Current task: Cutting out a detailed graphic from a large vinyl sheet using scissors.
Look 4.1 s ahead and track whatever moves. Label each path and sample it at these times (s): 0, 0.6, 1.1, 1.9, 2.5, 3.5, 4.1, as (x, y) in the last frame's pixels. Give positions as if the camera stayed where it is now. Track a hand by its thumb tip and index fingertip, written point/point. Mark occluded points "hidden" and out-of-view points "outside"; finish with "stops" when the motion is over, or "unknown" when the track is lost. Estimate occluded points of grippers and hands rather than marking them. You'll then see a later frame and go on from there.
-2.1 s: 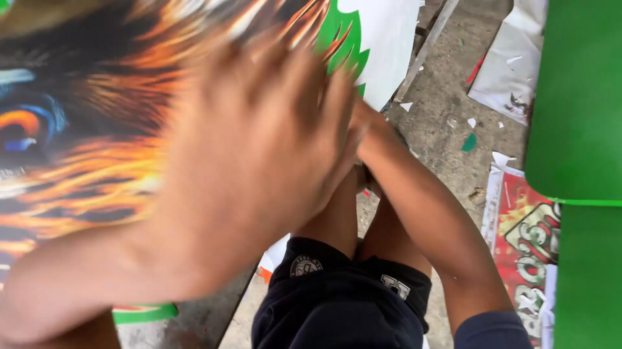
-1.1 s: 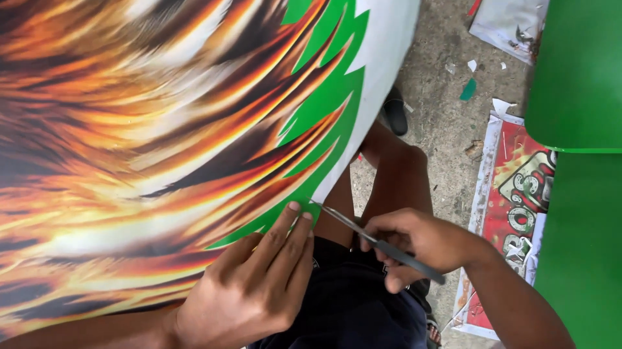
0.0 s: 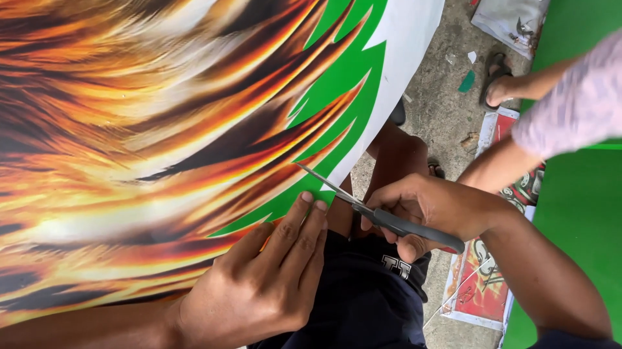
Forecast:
large vinyl sheet with fiery eagle graphic: (180, 141) (194, 128) (191, 131) (191, 132) (186, 134) (175, 137) (168, 140)
gray-handled scissors: (374, 214) (375, 224) (378, 225) (378, 224) (381, 220) (388, 210) (396, 205)
right hand: (394, 263)/(364, 233) (400, 277)/(363, 240) (401, 283)/(365, 241) (399, 276)/(368, 244) (400, 276)/(375, 241) (409, 263)/(394, 237) (427, 258)/(396, 223)

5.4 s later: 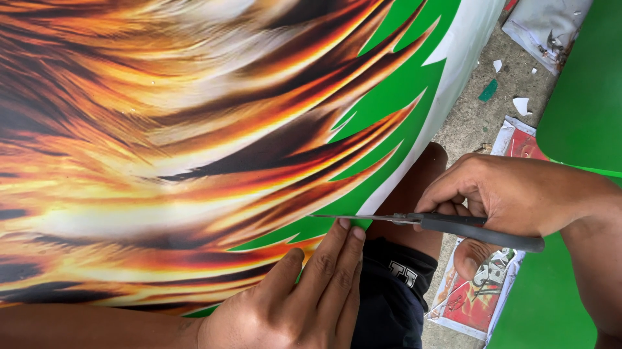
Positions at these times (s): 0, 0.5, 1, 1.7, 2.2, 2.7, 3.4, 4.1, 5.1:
large vinyl sheet with fiery eagle graphic: (209, 148) (211, 147) (199, 134) (197, 124) (282, 34) (269, 3) (239, 45) (251, 59) (250, 62)
gray-handled scissors: (422, 220) (422, 221) (399, 246) (343, 257) (381, 284) (384, 278) (374, 272) (362, 275) (356, 278)
left hand: (352, 285)/(357, 246) (353, 286)/(359, 247) (342, 292)/(356, 256) (352, 291)/(360, 269) (453, 170)/(475, 175) (472, 160)/(437, 146) (473, 161)/(456, 143) (484, 148)/(452, 144) (482, 145)/(449, 144)
right hand: (456, 280)/(426, 243) (455, 281)/(427, 243) (421, 294)/(371, 249) (307, 285)/(310, 268) (354, 321)/(335, 314) (368, 313)/(332, 304) (365, 281)/(331, 224) (350, 277)/(329, 227) (339, 268)/(324, 228)

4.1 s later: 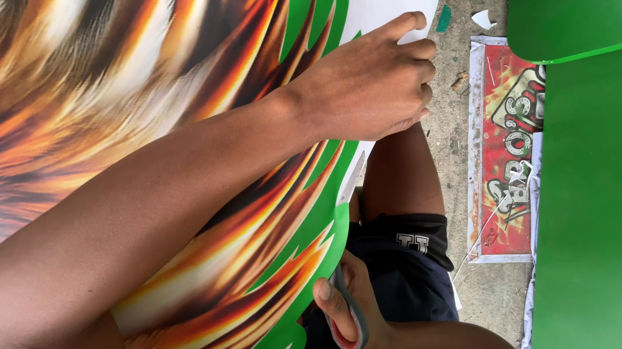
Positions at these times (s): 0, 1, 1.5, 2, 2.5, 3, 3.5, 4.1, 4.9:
large vinyl sheet with fiery eagle graphic: (155, 107) (158, 109) (157, 112) (160, 113) (160, 113) (161, 113) (162, 115) (161, 111) (109, 12)
gray-handled scissors: (337, 275) (333, 280) (332, 281) (329, 285) (327, 287) (325, 288) (321, 289) (328, 285) (336, 244)
left hand: (423, 97)/(391, 105) (420, 94)/(389, 105) (414, 88)/(387, 106) (416, 90)/(390, 104) (416, 91)/(390, 104) (414, 88)/(387, 103) (411, 86)/(387, 104) (415, 88)/(385, 104) (410, 101)/(416, 42)
right hand: (320, 285)/(295, 238) (309, 279)/(290, 241) (307, 277)/(290, 243) (304, 276)/(286, 242) (301, 276)/(281, 243) (298, 273)/(276, 240) (294, 271)/(274, 237) (305, 267)/(282, 234) (319, 272)/(318, 217)

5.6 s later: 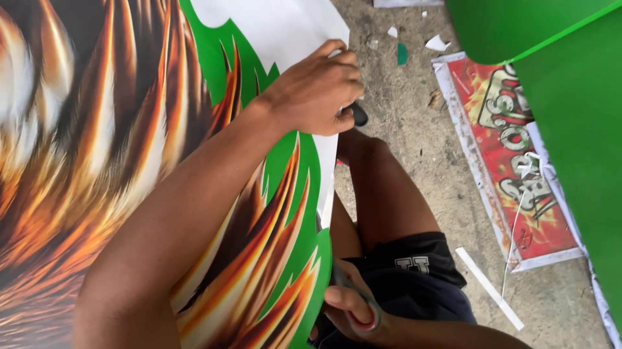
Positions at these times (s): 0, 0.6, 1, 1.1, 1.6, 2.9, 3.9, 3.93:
large vinyl sheet with fiery eagle graphic: (131, 155) (141, 159) (142, 168) (142, 169) (146, 173) stops
gray-handled scissors: (338, 274) (332, 263) (327, 262) (327, 262) (316, 222) stops
right hand: (324, 291)/(296, 282) (308, 262)/(279, 245) (302, 261)/(285, 260) (302, 260)/(284, 256) (298, 259)/(281, 239) (293, 255)/(274, 256) (291, 255)/(272, 236) (292, 256)/(272, 235)

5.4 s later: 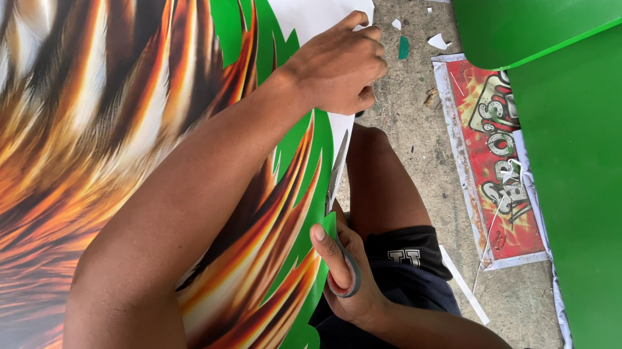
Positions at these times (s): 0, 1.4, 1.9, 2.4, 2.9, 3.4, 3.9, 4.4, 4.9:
right hand: (313, 228)/(292, 201) (311, 229)/(293, 203) (314, 230)/(322, 249) (323, 216)/(349, 240) (317, 217)/(347, 241) (317, 219)/(345, 244) (317, 220)/(345, 244) (315, 223)/(335, 244) (316, 224)/(316, 238)

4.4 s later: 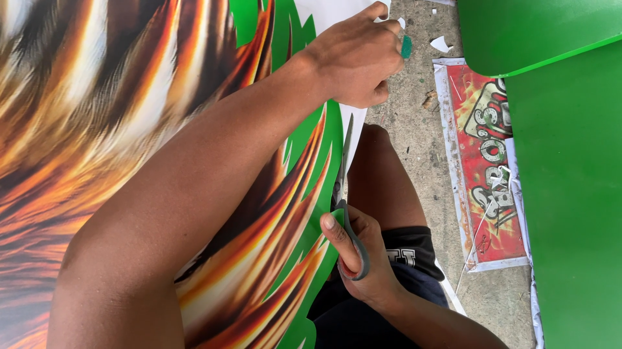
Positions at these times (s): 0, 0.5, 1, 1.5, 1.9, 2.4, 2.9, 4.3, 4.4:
large vinyl sheet with fiery eagle graphic: (144, 129) (144, 128) (143, 127) (142, 126) (142, 125) (140, 123) (143, 116) (84, 186) (97, 166)
gray-handled scissors: (341, 199) (343, 200) (344, 198) (343, 198) (344, 198) (344, 197) (347, 195) (404, 98) (423, 96)
left hand: (383, 84)/(369, 77) (383, 86)/(370, 77) (383, 87)/(369, 78) (383, 87)/(369, 78) (382, 86)/(369, 78) (381, 87)/(370, 78) (381, 83)/(368, 78) (343, 206)/(302, 115) (346, 221)/(304, 126)
right hand: (323, 218)/(341, 240) (324, 220)/(322, 233) (327, 220)/(332, 238) (327, 221)/(340, 241) (328, 221)/(342, 241) (330, 224)/(340, 242) (334, 223)/(347, 241) (353, 112)/(371, 103) (364, 119)/(387, 104)

